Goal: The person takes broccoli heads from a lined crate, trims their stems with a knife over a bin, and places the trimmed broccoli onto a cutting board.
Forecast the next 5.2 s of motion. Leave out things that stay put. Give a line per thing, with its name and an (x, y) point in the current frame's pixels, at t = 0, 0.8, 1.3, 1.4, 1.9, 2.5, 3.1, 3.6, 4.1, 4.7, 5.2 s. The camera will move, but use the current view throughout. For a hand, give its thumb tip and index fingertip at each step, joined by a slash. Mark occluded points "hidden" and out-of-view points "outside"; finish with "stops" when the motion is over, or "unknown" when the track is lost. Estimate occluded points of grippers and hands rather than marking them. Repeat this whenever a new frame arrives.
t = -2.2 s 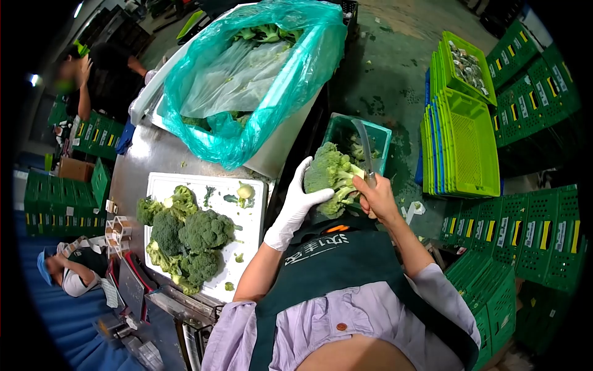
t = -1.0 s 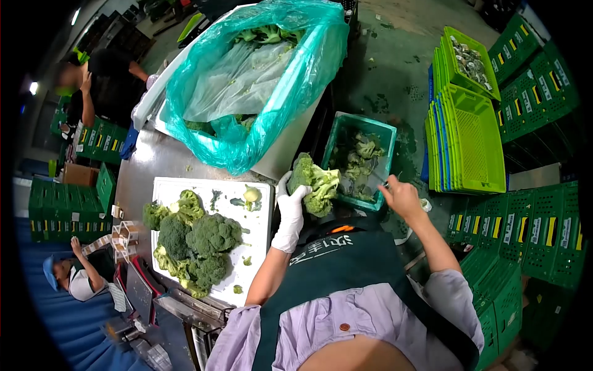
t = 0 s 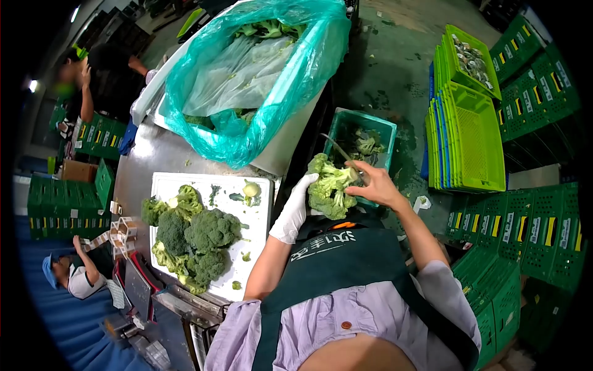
large broccoli head: (332, 186) (331, 189) (320, 182) (321, 181) (318, 180) (322, 177) (340, 194) (332, 174) (331, 181) (320, 181) (320, 180)
curved knife: (346, 156) (364, 153) (368, 188) (367, 185) (416, 147) (397, 172) (356, 166) (360, 157) (368, 180) (391, 173) (365, 180)
left hand: (313, 172)/(324, 174) (304, 189)/(321, 178) (301, 185)/(306, 166) (308, 188)/(306, 165) (311, 201)/(297, 162) (315, 194)/(304, 158) (314, 170)/(331, 168) (332, 198)/(320, 161) (314, 191)/(315, 169) (299, 194)/(301, 173) (299, 193)/(300, 164)
right hand: (349, 188)/(351, 165) (354, 182)/(357, 180) (391, 196)/(397, 190) (396, 189)/(399, 187) (418, 153)/(422, 153) (398, 177)/(407, 175) (360, 204)/(362, 169) (352, 183)/(358, 190) (389, 191)/(396, 189) (390, 183)/(402, 185) (388, 188)/(393, 186)

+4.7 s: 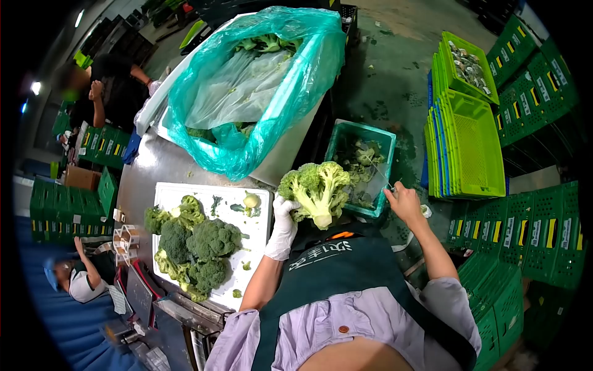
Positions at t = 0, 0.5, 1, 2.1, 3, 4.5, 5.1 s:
large broccoli head: (316, 192) (316, 191) (306, 196) (322, 194) (322, 201) (337, 183) (359, 199)
curved knife: (387, 183) (360, 190) (383, 192) (348, 205) (363, 198) (372, 180) (347, 204)
left hand: (296, 205)/(298, 184) (296, 204)/(297, 176) (282, 201)/(284, 180) (303, 203)/(301, 181) (301, 203)/(307, 185) (331, 200)/(314, 170) (325, 214)/(332, 182)
right hand: (386, 192)/(398, 195) (383, 198)/(387, 196) (377, 198)/(388, 198) (368, 207)/(375, 207) (361, 206)/(371, 204) (347, 206)/(355, 191) (378, 200)/(370, 190)

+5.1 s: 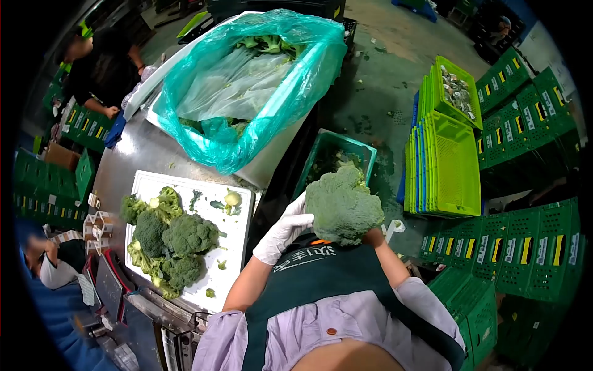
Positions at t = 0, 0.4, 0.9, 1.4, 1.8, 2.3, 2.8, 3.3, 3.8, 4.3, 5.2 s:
large broccoli head: (343, 205) (339, 193) (328, 186) (278, 216) (193, 259) (153, 269) (135, 190) (145, 191) stops
broccoli head with leafy stalks: (267, 45) (267, 45) (267, 45) (267, 45) (267, 45) (267, 45) (267, 45) (267, 45) (267, 45) (272, 43) (220, 84)
curved knife: (330, 209) (314, 222) (328, 203) (344, 182) (321, 186) (301, 196) (321, 193) (318, 190) (339, 172) (363, 172) (359, 166)
left hand: (313, 216)/(320, 186) (310, 204)/(316, 184) (296, 191)/(313, 186) (250, 241)/(260, 202) (189, 292)/(178, 269) (158, 295)/(152, 285) (128, 193)/(129, 192) (125, 168)/(120, 170) (245, 63)/(242, 59) (301, 48)/(294, 31) (199, 67)/(198, 58)
right hand: (360, 208)/(354, 198) (356, 202)/(340, 202) (344, 205)/(341, 212) (342, 198)/(327, 199) (319, 201)/(311, 205) (301, 211)/(298, 214) (315, 208)/(313, 211) (312, 203)/(310, 206) (330, 184)/(330, 187) (352, 181)/(352, 183) (350, 178)/(351, 180)

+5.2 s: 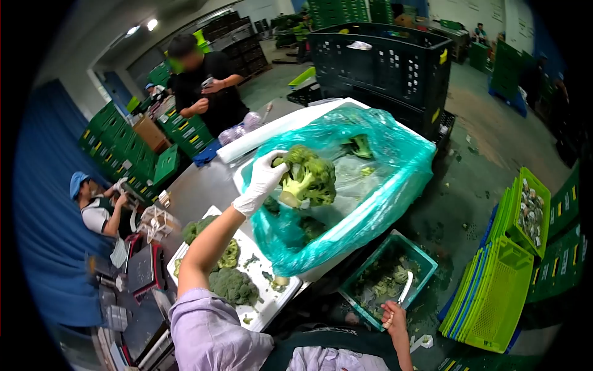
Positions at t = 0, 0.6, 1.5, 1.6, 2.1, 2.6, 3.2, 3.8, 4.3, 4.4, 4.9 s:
broccoli head with leafy stalks: (307, 177) (247, 234) (313, 320) (319, 321) (330, 319) (336, 307) (345, 300) (330, 301) (323, 299) stops
curved knife: (402, 294) (369, 297) (317, 332) (325, 334) (350, 331) (361, 322) (393, 319) (367, 335) (349, 336) (348, 335) (355, 324)
left hand: (286, 167)/(288, 156) (204, 250)/(234, 237) (303, 331)/(304, 317) (308, 332)/(306, 316) (319, 332)/(313, 310) (329, 324)/(319, 303) (334, 321)/(326, 295) (312, 322)/(315, 298) (312, 320)/(303, 291) stops
right hand: (389, 302)/(390, 303) (352, 314)/(352, 315) (336, 344)/(336, 342) (343, 344)/(343, 342) (363, 334)/(364, 334) (370, 326)/(375, 323) (389, 333)/(394, 333) (370, 345)/(375, 342) (366, 344)/(368, 342) (365, 343)/(368, 342) (372, 335)/(374, 331)

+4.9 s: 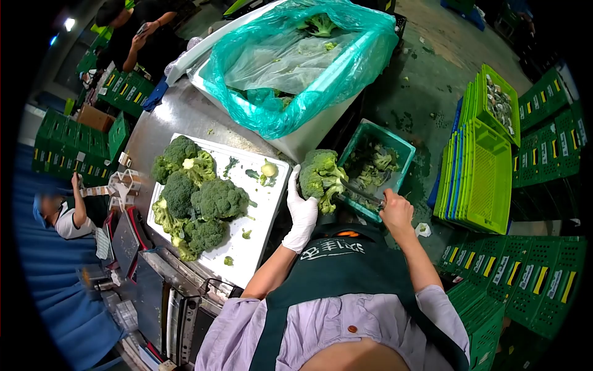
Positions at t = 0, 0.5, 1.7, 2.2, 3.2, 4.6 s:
broccoli head with leafy stalks: (322, 178) (320, 176) (326, 186) (331, 182) (332, 185) (340, 202)
curved knife: (364, 195) (364, 198) (365, 202) (376, 195) (398, 202) (418, 176)
left hand: (318, 192)/(300, 166) (319, 188)/(298, 166) (315, 195)/(309, 167) (322, 196)/(312, 162) (315, 193)/(315, 169) (331, 192)/(337, 180)
right hand: (386, 204)/(387, 197) (386, 205)/(385, 198) (386, 209)/(385, 204) (394, 207)/(394, 203) (401, 211)/(404, 208) (420, 181)/(422, 178)

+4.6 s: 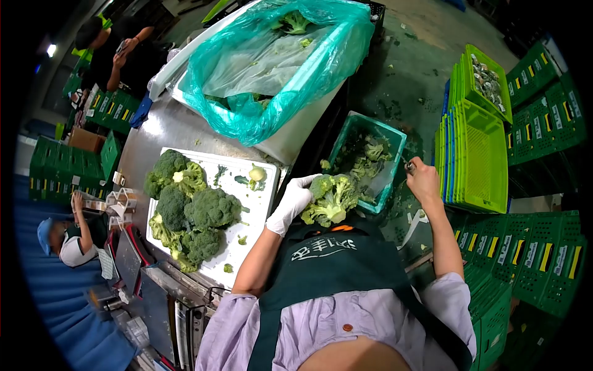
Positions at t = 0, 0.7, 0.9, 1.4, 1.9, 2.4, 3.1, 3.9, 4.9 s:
broccoli head with leafy stalks: (330, 199) (333, 206) (335, 209) (332, 204) (339, 204) (348, 180) (319, 186) (323, 182) (330, 183)
curved knife: (407, 165) (360, 194) (361, 193) (390, 163) (366, 169) (379, 163) (372, 183) (368, 184) (348, 181)
left hand: (319, 191)/(324, 178) (322, 190)/(335, 184) (321, 193)/(336, 189) (314, 197)/(332, 187) (323, 185)/(335, 181) (321, 198)/(322, 167) (306, 189)/(311, 171) (311, 185)/(315, 169) (324, 188)/(316, 169)
right hand: (410, 170)/(412, 166) (389, 188)/(389, 186) (389, 186)/(388, 183) (389, 184)/(395, 182) (357, 191)/(358, 189) (367, 188)/(365, 186) (375, 189)/(382, 183) (372, 187)/(376, 181) (373, 186)/(373, 182)

